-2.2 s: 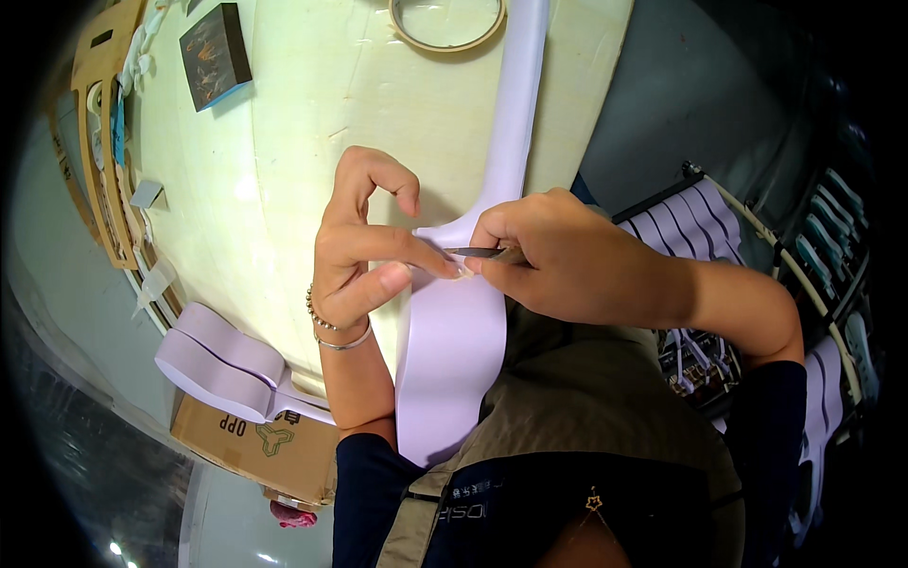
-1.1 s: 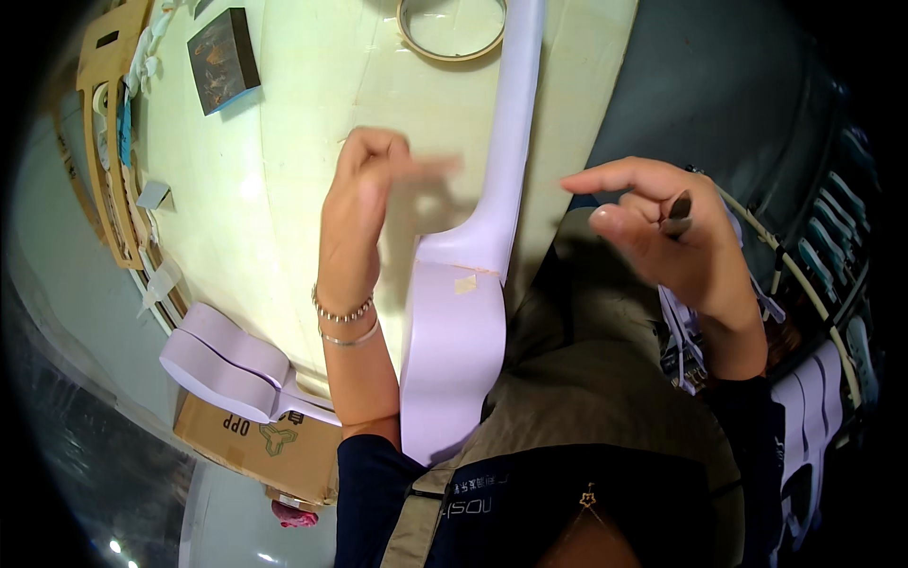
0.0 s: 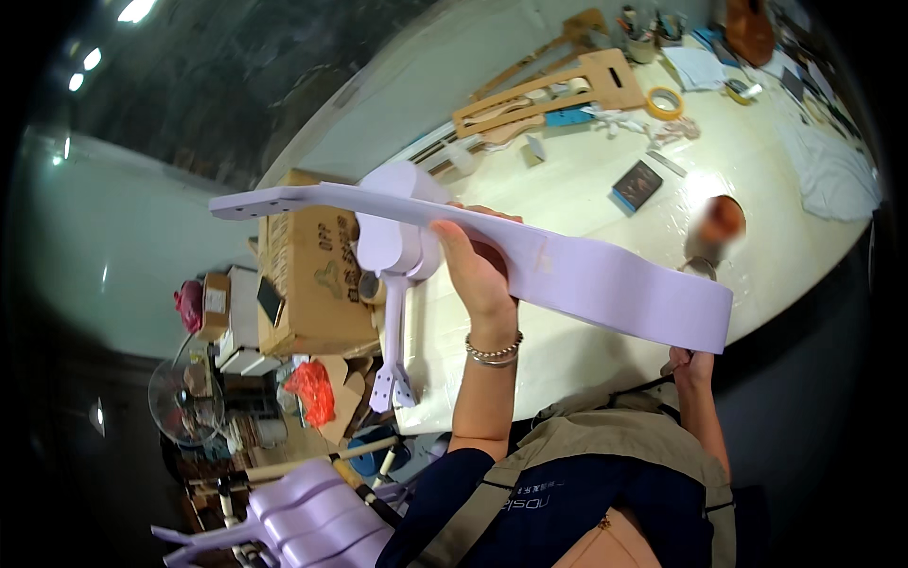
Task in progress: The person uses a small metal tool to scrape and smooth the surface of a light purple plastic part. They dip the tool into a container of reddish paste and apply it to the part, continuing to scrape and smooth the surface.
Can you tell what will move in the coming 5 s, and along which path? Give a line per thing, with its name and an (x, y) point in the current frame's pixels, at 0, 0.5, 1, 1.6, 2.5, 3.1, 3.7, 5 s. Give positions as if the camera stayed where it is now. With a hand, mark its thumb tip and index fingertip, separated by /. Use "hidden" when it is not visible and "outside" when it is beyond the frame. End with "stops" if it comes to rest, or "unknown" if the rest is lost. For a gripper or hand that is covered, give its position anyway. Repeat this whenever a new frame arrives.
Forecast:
light purple ukulele: (511, 248) (518, 286) (484, 316) (483, 322) (546, 308) (531, 296) (545, 304) (574, 333)
small metal scraper tool: (717, 357) (703, 313) (716, 300) (709, 299) hidden hidden hidden (727, 372)
left hand: (427, 223)/(469, 207) (403, 301)/(443, 254) (379, 335)/(397, 300) (386, 338)/(402, 308) (477, 366)/(490, 317) (451, 335)/(398, 309) (444, 357)/(414, 314) (625, 324)/(602, 325)
right hand: (700, 318)/(687, 316) (698, 280)/(690, 294) (713, 264)/(684, 266) (713, 258)/(685, 256) (705, 263)/(695, 270) (696, 263)/(690, 268) (687, 260)/(683, 272) (736, 353)/(726, 344)

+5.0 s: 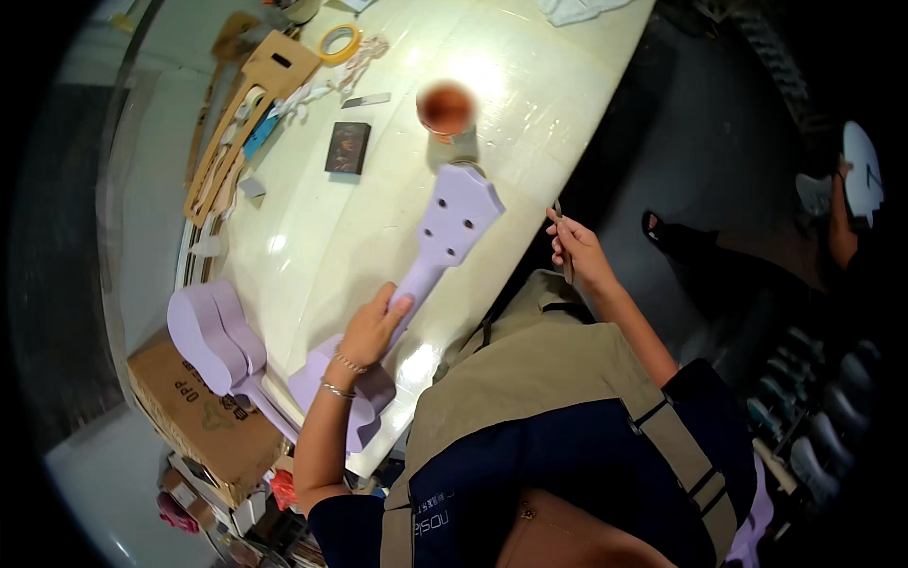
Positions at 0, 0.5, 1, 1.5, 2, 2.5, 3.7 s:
light purple ukulele: (372, 341) (435, 317) (458, 301) stops
small metal scraper tool: (563, 241) (579, 280) (575, 268) (573, 260) stops
left hand: (407, 299)/(396, 307) (479, 299)/(451, 296) (493, 291)/(483, 270) stops
right hand: (557, 220)/(543, 217) (570, 279)/(569, 258) (570, 274)/(571, 255) (570, 265)/(567, 246) (571, 269)/(565, 247) stops

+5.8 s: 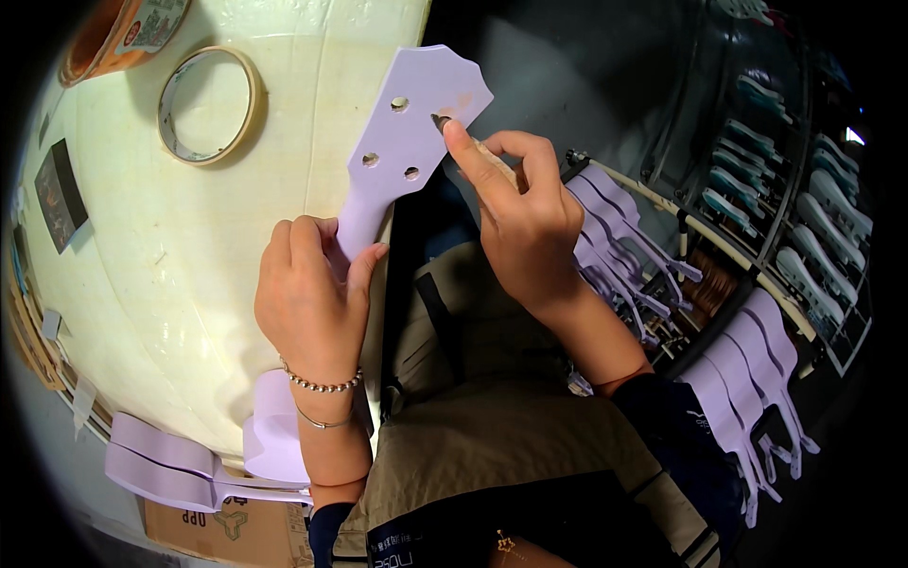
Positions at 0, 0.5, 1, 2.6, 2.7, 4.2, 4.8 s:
light purple ukulele: (324, 312) (323, 313) (322, 314) (175, 505) (173, 505) (255, 540) outside
small metal scraper tool: (480, 149) (481, 144) (487, 151) (291, 153) (286, 152) hidden (257, 204)
right hand: (481, 170)/(456, 128) (483, 168)/(461, 130) (489, 173)/(469, 134) (219, 134)/(208, 147) (218, 132)/(207, 147) (187, 237)/(203, 262) (218, 219)/(233, 227)

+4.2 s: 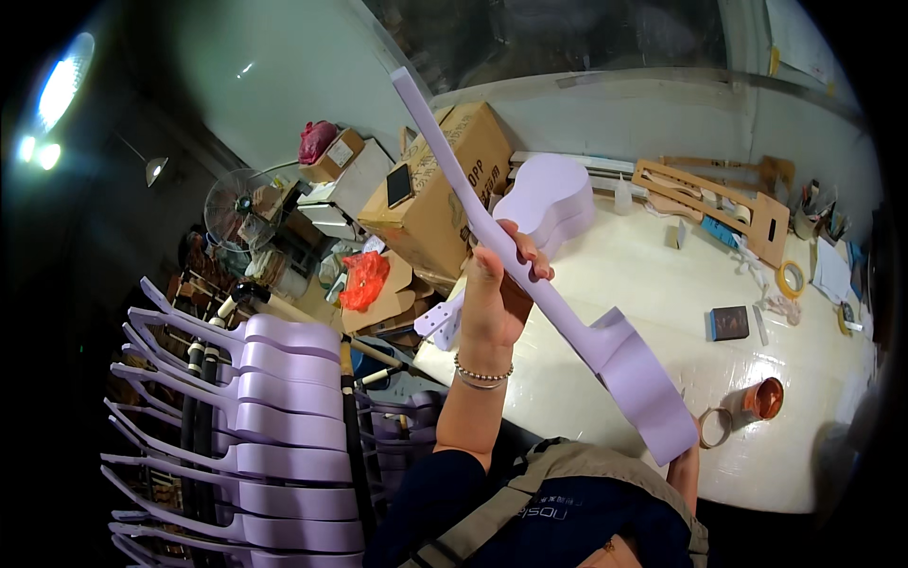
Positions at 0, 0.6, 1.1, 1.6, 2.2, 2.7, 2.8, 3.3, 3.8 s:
light purple ukulele: (582, 335) (550, 306) (516, 295) (598, 413) (635, 434) (635, 434) (635, 434) (635, 434) (635, 448)
small metal scraper tool: hidden (662, 418) (655, 429) (702, 538) (750, 444) (757, 431) (758, 428) (764, 416) (685, 518)
left hand: (468, 259)/(512, 226) (539, 243)/(527, 208) (528, 246)/(512, 237) (645, 445)/(624, 443) (722, 427)/(746, 369) (741, 423)/(762, 377) (741, 422)/(762, 377) (744, 419)/(764, 372) (695, 463)/(687, 460)
right hand: (685, 400)/(669, 396) (667, 397)/(657, 399) (660, 410)/(649, 410) (717, 538)/(719, 527) (748, 449)/(752, 447) (754, 411)/(759, 406) (754, 408)/(758, 404) (761, 429)/(766, 424) (679, 518)/(691, 510)

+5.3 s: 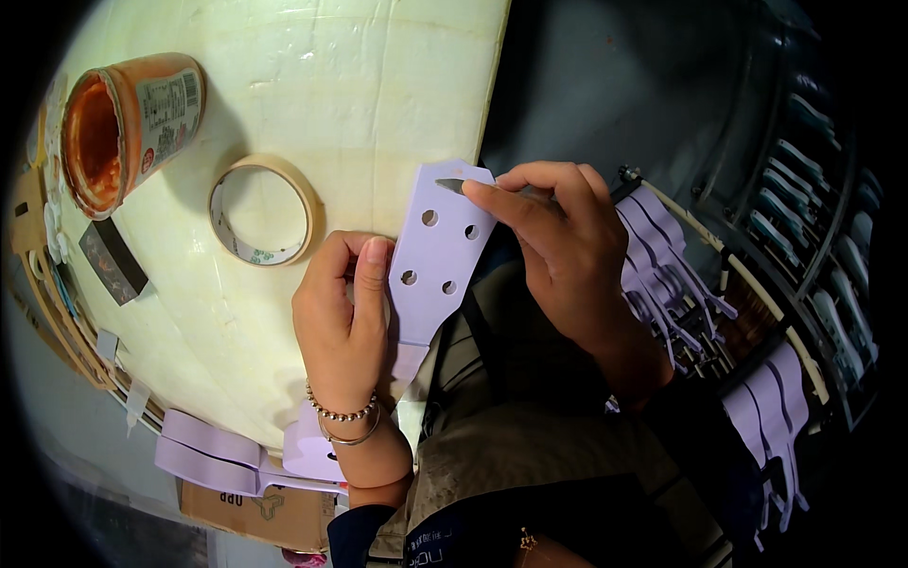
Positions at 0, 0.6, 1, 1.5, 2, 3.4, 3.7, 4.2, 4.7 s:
small metal scraper tool: (490, 192) (482, 219) (530, 206) (523, 209) (528, 221) (470, 198) (481, 225) (486, 193) (478, 214)
right hand: (509, 212)/(479, 190) (510, 231)/(480, 208) (544, 222)/(518, 198) (539, 225)/(512, 202) (525, 234)/(511, 212) (504, 220)/(452, 203) (504, 235)/(469, 219) (509, 209)/(467, 188) (501, 231)/(465, 215)

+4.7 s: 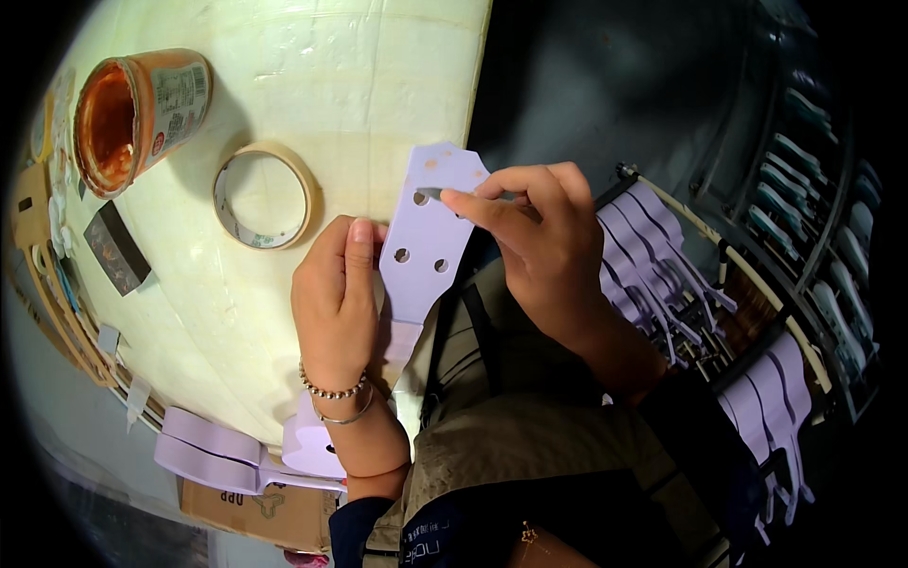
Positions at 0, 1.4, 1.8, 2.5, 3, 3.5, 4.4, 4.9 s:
light purple ukulele: (382, 378) (350, 368) stops
small metal scraper tool: (470, 197) (114, 82) hidden hidden (135, 97) (464, 255) (437, 264) (435, 263)
left hand: (358, 220)/(380, 241) (330, 219)/(286, 196) (196, 136)/(130, 160) (178, 127)/(137, 131) (177, 140)/(143, 142) (267, 198)/(289, 182) unknown
right hand: (493, 214)/(457, 197) (154, 88)/(146, 87) (156, 117)/(150, 115) (175, 98)/(168, 96) (132, 72)/(136, 57) (463, 265)/(446, 246) (461, 276)/(422, 264) (461, 275)/(423, 266)

